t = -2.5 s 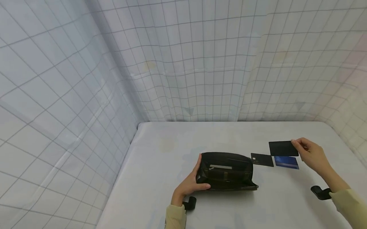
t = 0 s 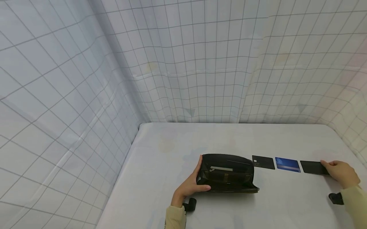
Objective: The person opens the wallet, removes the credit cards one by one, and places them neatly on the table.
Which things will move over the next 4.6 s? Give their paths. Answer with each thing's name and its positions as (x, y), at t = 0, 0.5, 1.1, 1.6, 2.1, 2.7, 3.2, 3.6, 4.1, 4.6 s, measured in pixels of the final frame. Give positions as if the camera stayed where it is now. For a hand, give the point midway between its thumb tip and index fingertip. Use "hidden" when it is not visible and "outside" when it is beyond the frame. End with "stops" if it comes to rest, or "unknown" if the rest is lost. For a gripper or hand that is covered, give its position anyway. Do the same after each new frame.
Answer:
right hand: (321, 165) (322, 165) (302, 160) (253, 157) (240, 164) (239, 166) (239, 168) (238, 166) stops

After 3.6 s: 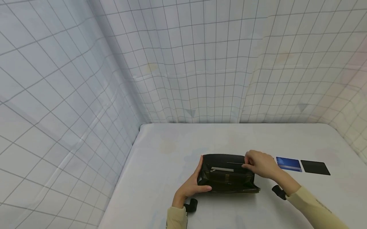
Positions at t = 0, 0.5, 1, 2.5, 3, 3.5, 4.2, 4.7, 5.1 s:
plain dark card: (236, 164) (236, 164) (235, 164) (236, 162) (236, 161) (237, 161) (238, 160) (251, 159) (264, 160)
right hand: (239, 166) (238, 165) (240, 165) (241, 163) (241, 163) (241, 163) (241, 161) (254, 157) (268, 159)

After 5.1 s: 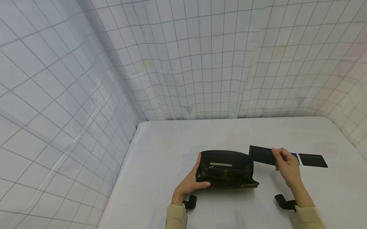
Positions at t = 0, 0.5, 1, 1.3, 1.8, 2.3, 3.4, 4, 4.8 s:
black zip wallet: (226, 170) (226, 170) (226, 170) (226, 170) (226, 169) (226, 169) (226, 175) (227, 178) (227, 179)
plain dark card: (263, 155) (270, 163) (268, 170) (268, 173) stops
right hand: (267, 154) (273, 160) (271, 167) (270, 169) (269, 171) (269, 172) (255, 159) (227, 173) (224, 172)

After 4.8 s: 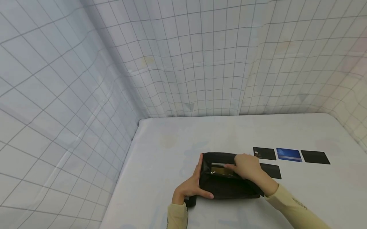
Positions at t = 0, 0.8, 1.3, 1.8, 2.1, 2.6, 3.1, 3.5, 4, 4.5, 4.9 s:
gold card with black stripe: (222, 170) (222, 170) (219, 170) (220, 170) (220, 170) (220, 169) (223, 166) (226, 164) (231, 160) (236, 159) (247, 155)
right hand: (225, 169) (221, 170) (224, 168) (220, 169) (220, 168) (220, 165) (222, 162) (226, 158) (231, 154) (236, 154) (249, 153)

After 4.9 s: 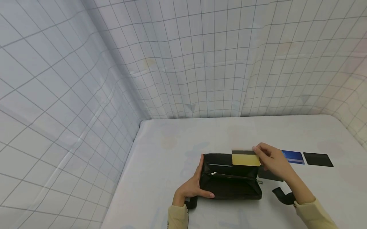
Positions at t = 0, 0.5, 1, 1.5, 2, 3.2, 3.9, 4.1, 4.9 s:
gold card with black stripe: (246, 157) (263, 152) (279, 158) (289, 164) (297, 170) (299, 174) stops
right hand: (250, 154) (268, 151) (285, 156) (295, 161) (300, 167) (302, 171) stops

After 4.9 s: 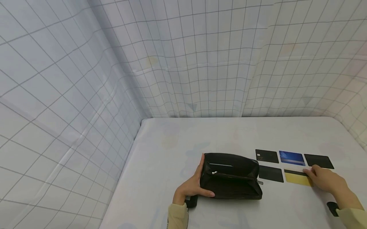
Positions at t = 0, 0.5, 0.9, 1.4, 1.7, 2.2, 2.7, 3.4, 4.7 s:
right hand: (301, 174) (295, 170) (269, 159) (233, 163) (227, 169) (226, 169) stops

